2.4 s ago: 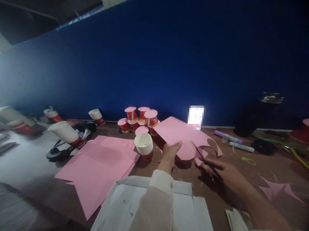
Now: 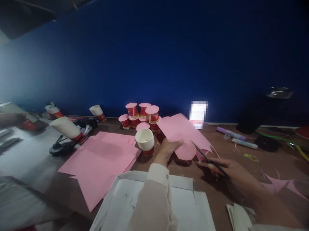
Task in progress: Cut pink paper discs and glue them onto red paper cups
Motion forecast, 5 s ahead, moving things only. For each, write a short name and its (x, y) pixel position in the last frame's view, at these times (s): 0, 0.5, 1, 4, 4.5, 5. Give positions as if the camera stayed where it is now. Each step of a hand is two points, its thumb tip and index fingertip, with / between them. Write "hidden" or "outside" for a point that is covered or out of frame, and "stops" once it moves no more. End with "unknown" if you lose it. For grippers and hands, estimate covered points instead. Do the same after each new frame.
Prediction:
black-handled scissors: (209, 160) (210, 162) (212, 165) (196, 161) stops
pink paper sheet: (182, 130) (183, 130) (183, 131) hidden hidden (192, 130)
red paper cup with pink disc top: (185, 153) (185, 154) (185, 155) hidden hidden (180, 144)
right hand: (203, 167)/(202, 160) (205, 168)/(203, 160) (206, 170)/(203, 163) (190, 158)/(189, 165) (186, 161)/(185, 158) (188, 161)/(185, 157)

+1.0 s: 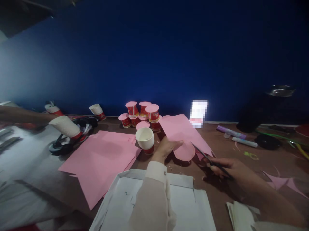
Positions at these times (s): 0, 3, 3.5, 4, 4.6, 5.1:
black-handled scissors: (211, 163) (196, 159) (193, 159) (194, 158) (198, 156) (199, 155)
pink paper sheet: (182, 130) hidden hidden (192, 128) (196, 128) (195, 127)
red paper cup with pink disc top: (184, 153) hidden hidden (180, 142) (183, 141) (184, 140)
right hand: (206, 168)/(203, 162) (190, 156)/(188, 164) (186, 160)/(184, 157) (187, 159)/(185, 156) (194, 155)/(187, 152) (196, 154)/(190, 157)

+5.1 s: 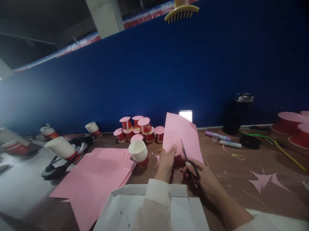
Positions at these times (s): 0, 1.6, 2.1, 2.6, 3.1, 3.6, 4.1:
pink paper sheet: (183, 135) (193, 142) (196, 146) stops
right hand: (184, 160)/(182, 164) (186, 161)/(181, 159) (187, 161)/(184, 157) stops

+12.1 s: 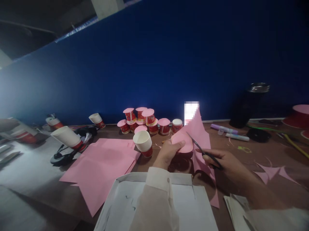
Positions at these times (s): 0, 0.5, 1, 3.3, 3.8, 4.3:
pink paper sheet: (200, 139) (201, 139) (203, 137) (199, 152) (198, 154) (197, 157)

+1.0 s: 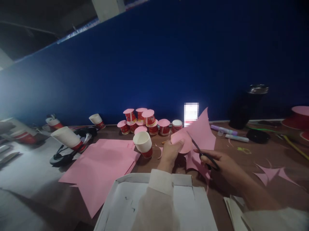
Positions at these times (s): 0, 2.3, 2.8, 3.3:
pink paper sheet: (202, 138) (199, 153) (198, 155) (197, 158)

